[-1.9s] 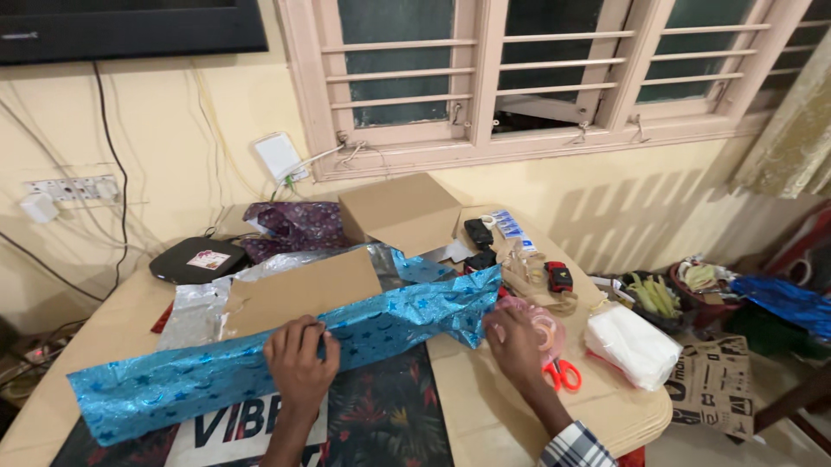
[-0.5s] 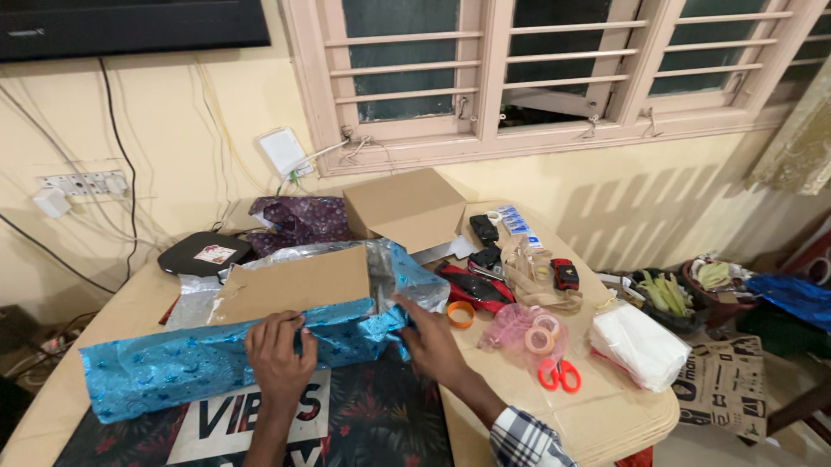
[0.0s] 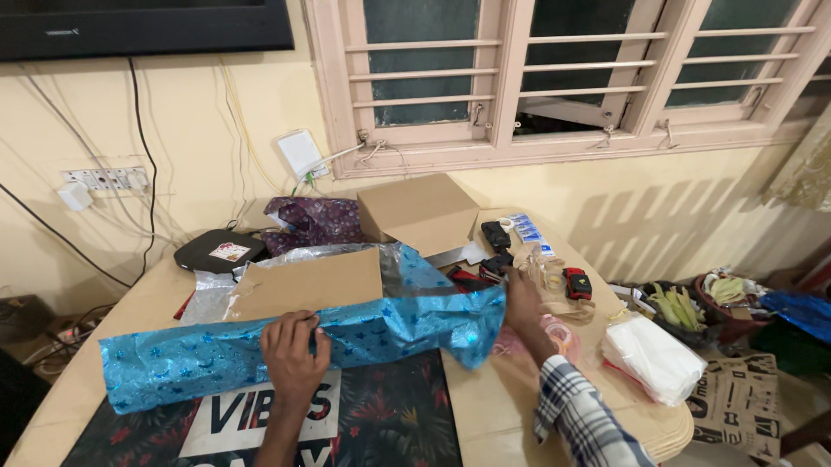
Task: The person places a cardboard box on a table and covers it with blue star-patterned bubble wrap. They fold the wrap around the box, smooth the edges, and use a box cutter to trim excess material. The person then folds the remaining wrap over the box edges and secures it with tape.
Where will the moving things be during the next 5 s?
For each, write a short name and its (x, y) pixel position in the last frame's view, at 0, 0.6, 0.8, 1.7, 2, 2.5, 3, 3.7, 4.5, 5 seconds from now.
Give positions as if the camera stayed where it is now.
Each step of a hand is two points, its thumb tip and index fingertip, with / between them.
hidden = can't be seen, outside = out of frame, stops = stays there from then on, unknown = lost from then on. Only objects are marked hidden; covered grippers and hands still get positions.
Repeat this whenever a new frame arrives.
blue star-patterned foil wrap: (305, 340) (329, 336) (329, 335) (329, 341) (329, 337) (325, 333) (316, 338) (317, 351) (301, 357) (326, 360)
small pink and silver stapler: (492, 275) hidden hidden (465, 378) (452, 324) (472, 308) (361, 296) (383, 291) (318, 331) (337, 331)
left hand: (318, 328)/(315, 323) (318, 327)/(316, 319) (319, 328)/(316, 319) (326, 335)/(314, 316) (325, 333)/(320, 318) (324, 332)/(320, 315) (287, 311)/(281, 311) (242, 330)/(225, 323) (263, 307)/(246, 272) (302, 272)/(299, 260)
right hand: (503, 280)/(504, 265) (488, 284)/(497, 277) (488, 287)/(500, 272) (461, 335)/(462, 337) (442, 318)/(442, 304) (464, 292)/(474, 285) (355, 304)/(362, 288) (378, 300)/(384, 288) (329, 332)/(319, 324) (349, 332)/(339, 322)

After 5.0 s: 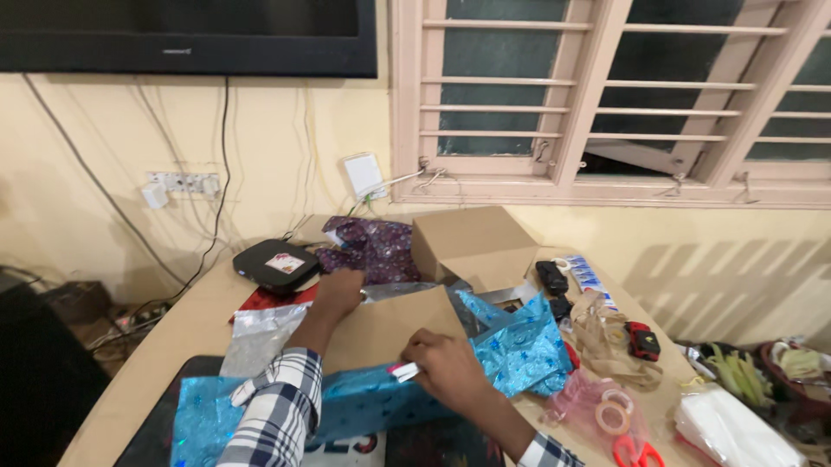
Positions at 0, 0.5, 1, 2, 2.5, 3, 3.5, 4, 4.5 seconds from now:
blue star-patterned foil wrap: (383, 396) (379, 395) (372, 393) (364, 419) (366, 416) (369, 412) (365, 415) (379, 419) (391, 413)
flat brown cardboard box: (392, 330) (394, 330) (400, 327) (397, 350) (396, 343) (389, 343) stops
small pink and silver stapler: (404, 371) (410, 362) (407, 389) (404, 430) (400, 396) (405, 394) (404, 393) (407, 390) (499, 376)
left hand: (362, 297)/(360, 284) (363, 296)/(367, 291) (367, 289)/(375, 277) (375, 313)/(379, 302) (369, 329)/(368, 316) (321, 322)/(328, 311) (314, 303)/(312, 296) (355, 402)/(353, 394) (341, 390)/(338, 384)
right hand: (417, 374)/(408, 362) (420, 367)/(411, 357) (420, 370)/(416, 366) (405, 399)/(411, 394) (416, 383)/(409, 369) (418, 383)/(412, 373) (417, 375)/(411, 367) (414, 377)/(413, 365) (499, 364)/(488, 345)

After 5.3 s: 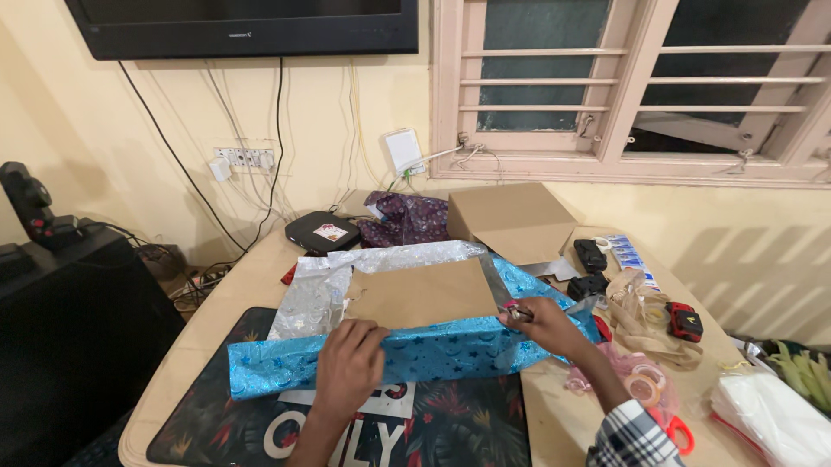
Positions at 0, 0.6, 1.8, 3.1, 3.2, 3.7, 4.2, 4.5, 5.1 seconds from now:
small pink and silver stapler: (514, 313) (471, 426) (471, 426) (468, 402) (465, 385) (448, 369) (463, 355) (464, 363) (491, 362)
left hand: (377, 346)/(384, 333) (392, 349)/(383, 339) (388, 354)/(383, 341) (387, 352)/(381, 340) (390, 351)/(380, 337) (403, 359)/(378, 333) (387, 364)/(371, 331) (354, 336)/(350, 322) (353, 331)/(355, 325)
right hand: (501, 318)/(523, 323) (481, 329)/(476, 334) (437, 371)/(446, 371) (466, 409)/(469, 393) (458, 387)/(465, 373) (438, 359)/(440, 349) (449, 355)/(469, 349) (456, 344)/(464, 317) (482, 333)/(481, 315)

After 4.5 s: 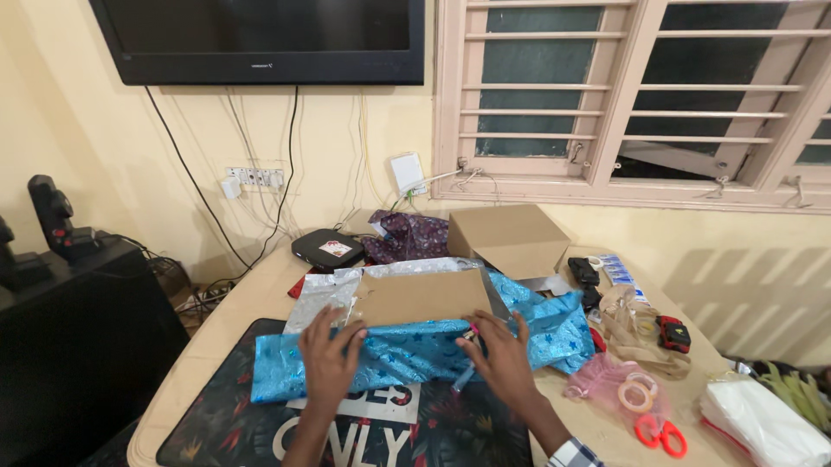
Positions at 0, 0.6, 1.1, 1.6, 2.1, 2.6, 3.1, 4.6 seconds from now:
blue star-patterned foil wrap: (415, 353) (421, 356) (419, 357) (420, 352) (417, 345) (421, 349) (438, 351) (422, 351)
small pink and silver stapler: (470, 350) (494, 349) (492, 342) (491, 342) (491, 346) (489, 336) (487, 321) (431, 345)
left hand: (365, 334)/(362, 322) (364, 330)/(366, 325) (367, 355)/(346, 324) (368, 383)/(374, 339) (355, 374)/(355, 318) (374, 352)/(338, 293) (415, 330)/(410, 314) (404, 339)/(403, 324)
right hand: (460, 342)/(467, 318) (484, 332)/(483, 317) (481, 328)/(481, 317) (477, 324)/(480, 320) (480, 318)/(486, 319) (473, 319)/(486, 319) (468, 317)/(487, 324) (427, 360)/(429, 330)

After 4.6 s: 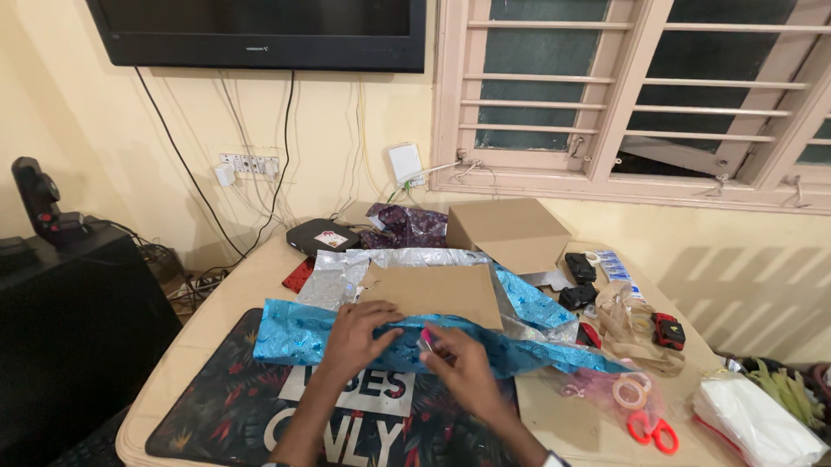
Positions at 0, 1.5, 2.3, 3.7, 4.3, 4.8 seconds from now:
small pink and silver stapler: (428, 341) (369, 317) (361, 314) (359, 320) (363, 313) (434, 290)
left hand: (399, 333)/(399, 318) (365, 332)/(349, 316) (365, 332)/(357, 304) (362, 332)/(357, 312) (366, 332)/(356, 307) (369, 338)/(361, 314)
right hand: (423, 355)/(425, 325) (376, 332)/(367, 310) (374, 328)/(365, 314) (373, 330)/(366, 322) (381, 321)/(368, 310) (434, 304)/(437, 280)

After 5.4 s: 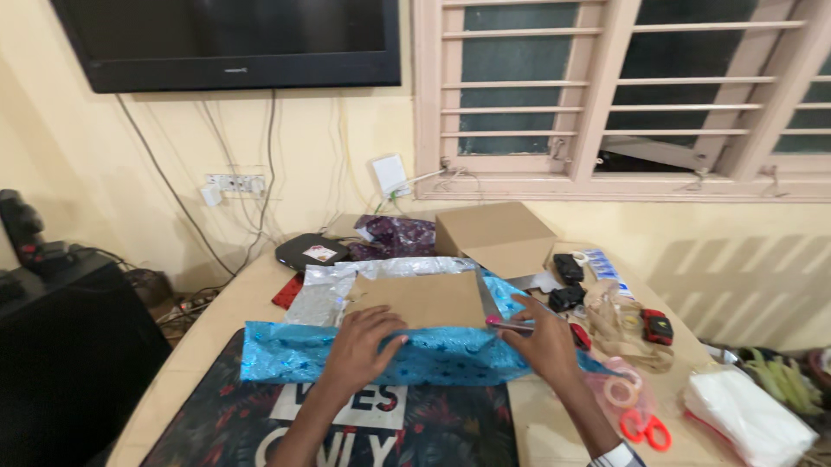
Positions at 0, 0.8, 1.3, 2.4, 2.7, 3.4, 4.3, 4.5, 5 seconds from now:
blue star-patterned foil wrap: (435, 355) (435, 358) (444, 356) (428, 356) (425, 355) (420, 351) (419, 350) (409, 352) (413, 353)
small pink and silver stapler: (508, 326) (516, 324) (524, 312) (446, 313) (468, 318) (458, 313) (460, 306) (426, 322) (399, 322)
left hand: (404, 339)/(402, 327) (460, 325)/(456, 323) (446, 342)/(440, 325) (412, 339)/(407, 333) (402, 342)/(394, 329) (390, 331)/(387, 320) (388, 340)/(378, 321) stops
right hand: (503, 337)/(515, 295) (519, 333)/(536, 324) (516, 325)/(524, 332) (445, 326)/(448, 309) (465, 328)/(469, 312) (469, 329)/(461, 306) (462, 318)/(460, 295) (422, 329)/(423, 310) (400, 330)/(399, 317)

